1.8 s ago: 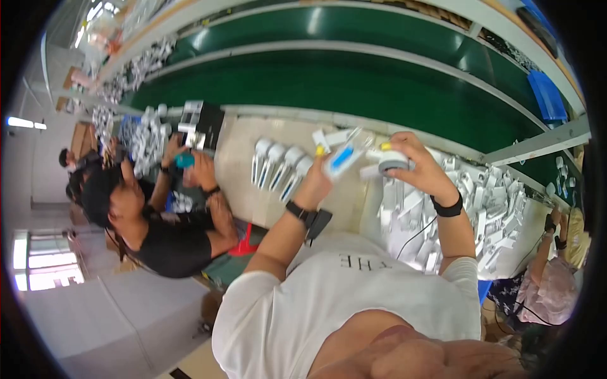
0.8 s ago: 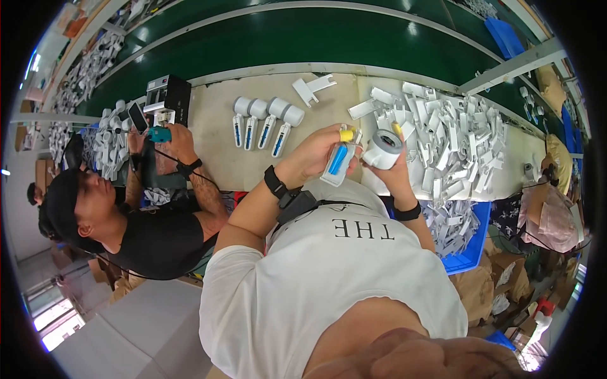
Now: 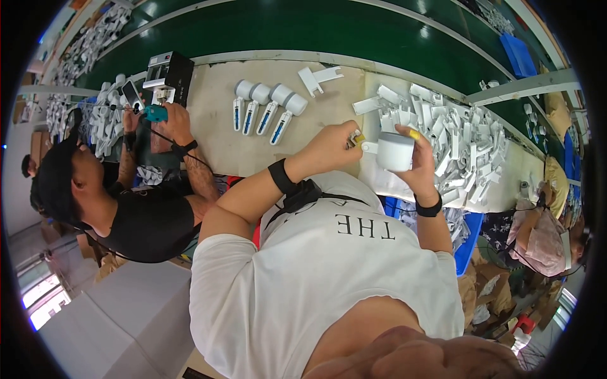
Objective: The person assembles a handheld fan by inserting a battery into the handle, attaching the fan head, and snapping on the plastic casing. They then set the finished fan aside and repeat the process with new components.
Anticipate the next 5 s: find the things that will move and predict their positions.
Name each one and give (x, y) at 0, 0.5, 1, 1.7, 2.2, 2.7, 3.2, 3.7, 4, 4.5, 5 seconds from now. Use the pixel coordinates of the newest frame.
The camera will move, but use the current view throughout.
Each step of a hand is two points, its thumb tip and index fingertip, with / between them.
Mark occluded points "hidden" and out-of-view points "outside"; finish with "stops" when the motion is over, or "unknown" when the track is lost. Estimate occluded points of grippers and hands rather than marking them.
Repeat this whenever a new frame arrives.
round white fan head: (395, 152) (390, 142) (366, 96) (332, 96) (326, 97) (325, 100) (320, 99) (324, 86) (324, 80) (335, 118) (311, 118)
fan handle with blue battery: (353, 140) (350, 162) (353, 150) (350, 138) (347, 137) (351, 137) (344, 128) (345, 118) (342, 120) (314, 127) (287, 135)
white plastic handle cover: hidden hidden (409, 134) (406, 134) (376, 152) (355, 164) (360, 129) (361, 117) (362, 123) hidden hidden
fan handle with blue battery: hidden hidden hidden (477, 83) (477, 83) (477, 83) (477, 83) (477, 83) (477, 83) (477, 83) (453, 72)
left hand: (357, 151)/(356, 140) (361, 168)/(357, 159) (359, 120)/(366, 121) (339, 118)/(346, 113) (332, 117)/(340, 114) (334, 119)/(343, 115) (331, 113)/(337, 105) (336, 104)/(338, 94) (337, 104)/(340, 91) (325, 132)/(317, 127) (299, 142)/(292, 130)
right hand: (390, 155)/(409, 130) (383, 154)/(386, 125) (382, 155)/(395, 142) (387, 151)/(393, 139) (382, 157)/(377, 154) (359, 177)/(357, 161) (352, 145)/(362, 116) (352, 126)/(367, 99) (360, 136)/(359, 134) (379, 134)/(377, 133) (440, 83)/(447, 79)

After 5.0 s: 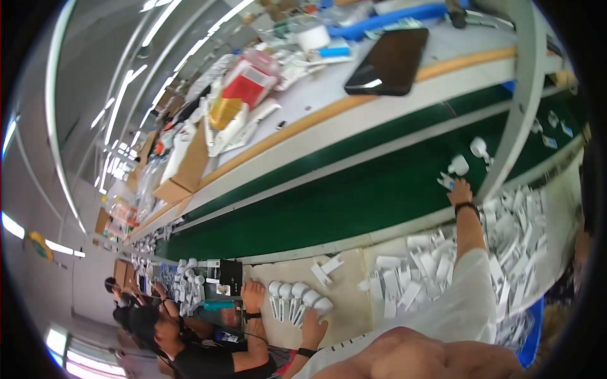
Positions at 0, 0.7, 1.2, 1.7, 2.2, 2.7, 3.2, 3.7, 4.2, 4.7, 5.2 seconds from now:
round white fan head: (458, 165) (343, 310) (346, 342) (352, 326) (342, 345) (344, 347) (303, 308) (288, 308) (295, 312) (293, 305) (298, 305)
fan handle with blue battery: (448, 183) (336, 332) (290, 368) (303, 347) (316, 350) (327, 353) (305, 344) (311, 324) (314, 328) (319, 323) (324, 319)
white plastic handle cover: hidden hidden (361, 285) (361, 285) (361, 285) (361, 285) (369, 279) (359, 291) (333, 316) (338, 313) (340, 314)
left hand: (324, 319)/(316, 311) (343, 293)/(350, 287) (331, 326)/(342, 325) (341, 336)/(345, 328) (349, 342)/(350, 330) (351, 346)/(353, 342) (323, 314)/(333, 308) (315, 309)/(319, 302) (318, 310)/(323, 303) (316, 308)/(320, 300) (322, 309)/(326, 300)
right hand: (451, 192)/(456, 181) (350, 323)/(361, 293) (358, 345)/(361, 312) (368, 324)/(359, 318) (360, 342)/(350, 321) (360, 344)/(353, 325) (373, 286)/(378, 272) (361, 302)/(362, 283) (340, 323)/(333, 305) (346, 320)/(349, 314) (349, 321)/(351, 319)

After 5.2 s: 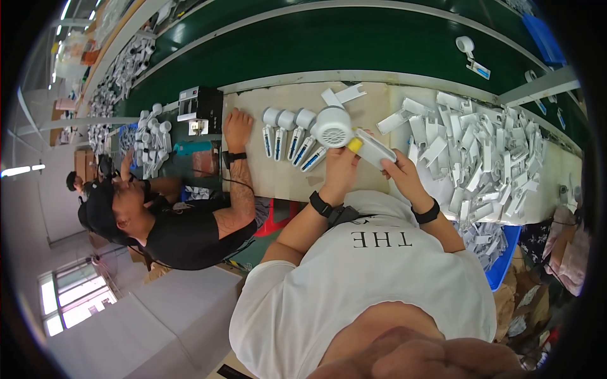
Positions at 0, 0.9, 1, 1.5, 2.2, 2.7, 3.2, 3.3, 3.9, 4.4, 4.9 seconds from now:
round white fan head: (333, 128) (323, 119) (318, 119) (252, 123) (256, 132) stops
fan handle with blue battery: (375, 150) (365, 147) (360, 148) (253, 141) (261, 156) stops
white plastic handle cover: (373, 153) (365, 149) (360, 150) hidden hidden hidden hidden hidden hidden hidden hidden
round white fan head: (465, 45) (465, 45) (465, 45) (465, 45) (465, 45) (418, 73) (364, 147) (351, 181) (383, 196) (374, 191) (365, 227)
fan handle with blue battery: (479, 70) (479, 70) (479, 70) (479, 70) (460, 53) (421, 51) (345, 170) (325, 199) (309, 244) (317, 214) (350, 218)
left hand: (356, 140)/(359, 130) (345, 134)/(349, 125) (341, 135)/(346, 126) (259, 138)/(255, 137) (259, 156)/(253, 146) (357, 117)/(370, 120) (354, 136)/(364, 132) (346, 136)/(358, 135) (369, 170)/(374, 168) (372, 174)/(369, 163) (378, 188)/(375, 173)
right hand: (382, 163)/(380, 163) (372, 158)/(377, 161) (369, 161)/(375, 161) (361, 180)/(360, 167) (451, 72)/(454, 63) (414, 87)/(417, 84) (364, 172)/(373, 148) (381, 172)/(391, 147) (409, 163)/(413, 153) (411, 163)/(410, 153) (400, 178)/(390, 152)

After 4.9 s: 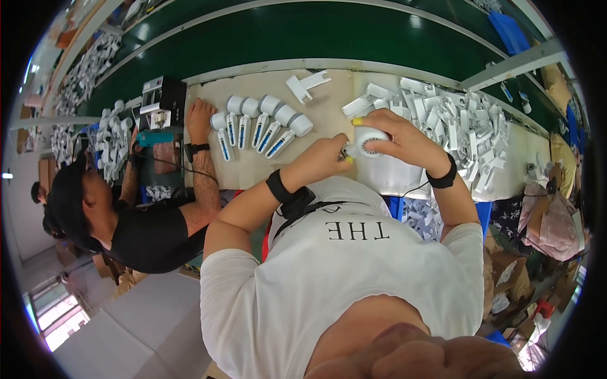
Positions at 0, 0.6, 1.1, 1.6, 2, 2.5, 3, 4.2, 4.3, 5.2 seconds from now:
round white fan head: (370, 142) (350, 115) (288, 102) (301, 103) (299, 102) (299, 105) (303, 101) (292, 85) (291, 84) (199, 127)
fan handle with blue battery: (343, 153) (331, 160) (325, 139) (337, 120) (346, 114) (345, 113) (345, 118) (337, 116) (336, 115) (236, 138)
white plastic handle cover: (356, 107) (356, 107) (354, 93) (342, 119) (367, 120) (345, 139) (355, 127) (345, 117) (345, 116) hidden
left hand: (349, 165)/(344, 151) (339, 145)/(343, 148) (304, 122)/(311, 116) (319, 118)/(322, 109) (323, 117)/(328, 105) (324, 122)/(327, 108) (323, 119)/(328, 108) (321, 99)/(323, 89) (320, 98)/(323, 88) (201, 150)/(199, 151)
right hand: (372, 149)/(360, 125) (357, 120)/(349, 113) (352, 103)/(347, 88) (345, 137)/(351, 115) (360, 133)/(366, 106) (351, 147)/(346, 123) (363, 141)/(358, 112) (354, 126)/(354, 130) (354, 125)/(355, 129) (339, 167)/(334, 153)

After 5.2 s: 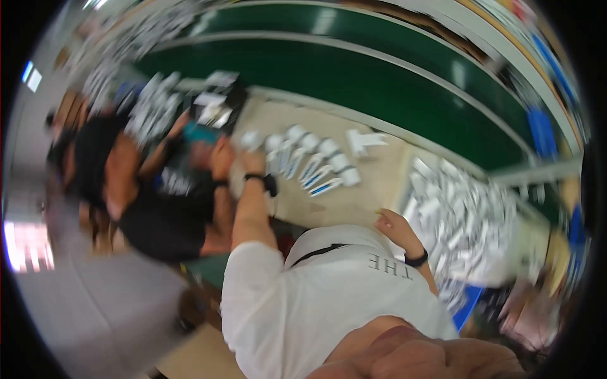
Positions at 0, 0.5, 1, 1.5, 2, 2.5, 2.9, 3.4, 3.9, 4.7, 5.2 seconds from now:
round white fan head: (250, 140) (263, 140) stops
fan handle with blue battery: (292, 168) (258, 164) (263, 164) stops
round white fan head: hidden (523, 188) (523, 188) (515, 185) (521, 186) (490, 229) (445, 223) (427, 215) (421, 217) (436, 213) (431, 206)
fan handle with blue battery: hidden hidden (521, 177) (521, 177) (509, 184) (475, 200) (403, 229) (393, 205) (389, 219) (401, 204) (403, 211)
left hand: (240, 162)/(238, 162) (263, 153)/(255, 144) (343, 195)/(350, 182) (351, 200)/(355, 188) (354, 194)/(356, 186) (419, 176)/(424, 185) (412, 204)/(419, 227) (391, 215)/(394, 197) (400, 199)/(404, 198) (403, 212)/(403, 206) (403, 219)/(401, 206)
right hand: (372, 226)/(371, 212) (376, 231)/(377, 219) (510, 215)/(512, 215) (514, 183)/(521, 187) (520, 187)/(523, 188) (487, 239)/(490, 219) (452, 238)/(441, 230) (431, 232)/(422, 228) (423, 225)/(419, 206) (425, 218)/(440, 199) (429, 223)/(439, 183)

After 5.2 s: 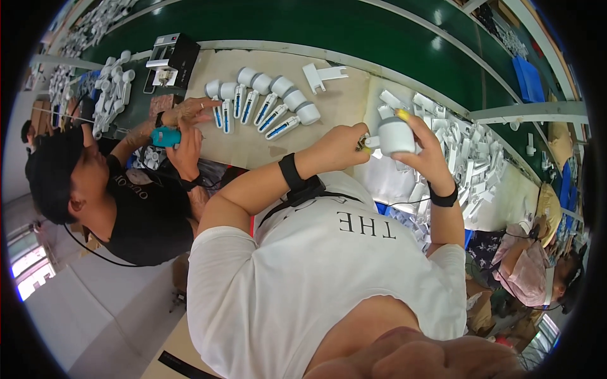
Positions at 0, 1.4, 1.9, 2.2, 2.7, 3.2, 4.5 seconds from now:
round white fan head: (396, 136) (305, 85) (258, 97) (251, 98) (281, 92) (279, 87) (217, 96)
fan handle with blue battery: (363, 143) (318, 136) (296, 127) (287, 108) (322, 103) (343, 109) (217, 110)
white plastic handle cover: (313, 78) (313, 78) (314, 86) (319, 55) (328, 100) (345, 114) hidden
left hand: (366, 154)/(363, 139) (308, 108)/(319, 105) (275, 112)/(283, 104) (271, 107)/(274, 95) (303, 104)/(304, 91) (315, 99)/(314, 83) (223, 109)/(215, 108)
right hand: (396, 157)/(404, 110) (341, 100)/(340, 94) (321, 85)/(306, 81) (317, 79)/(316, 61) (323, 119)/(328, 88) (350, 127)/(357, 105) (339, 170)/(340, 156)

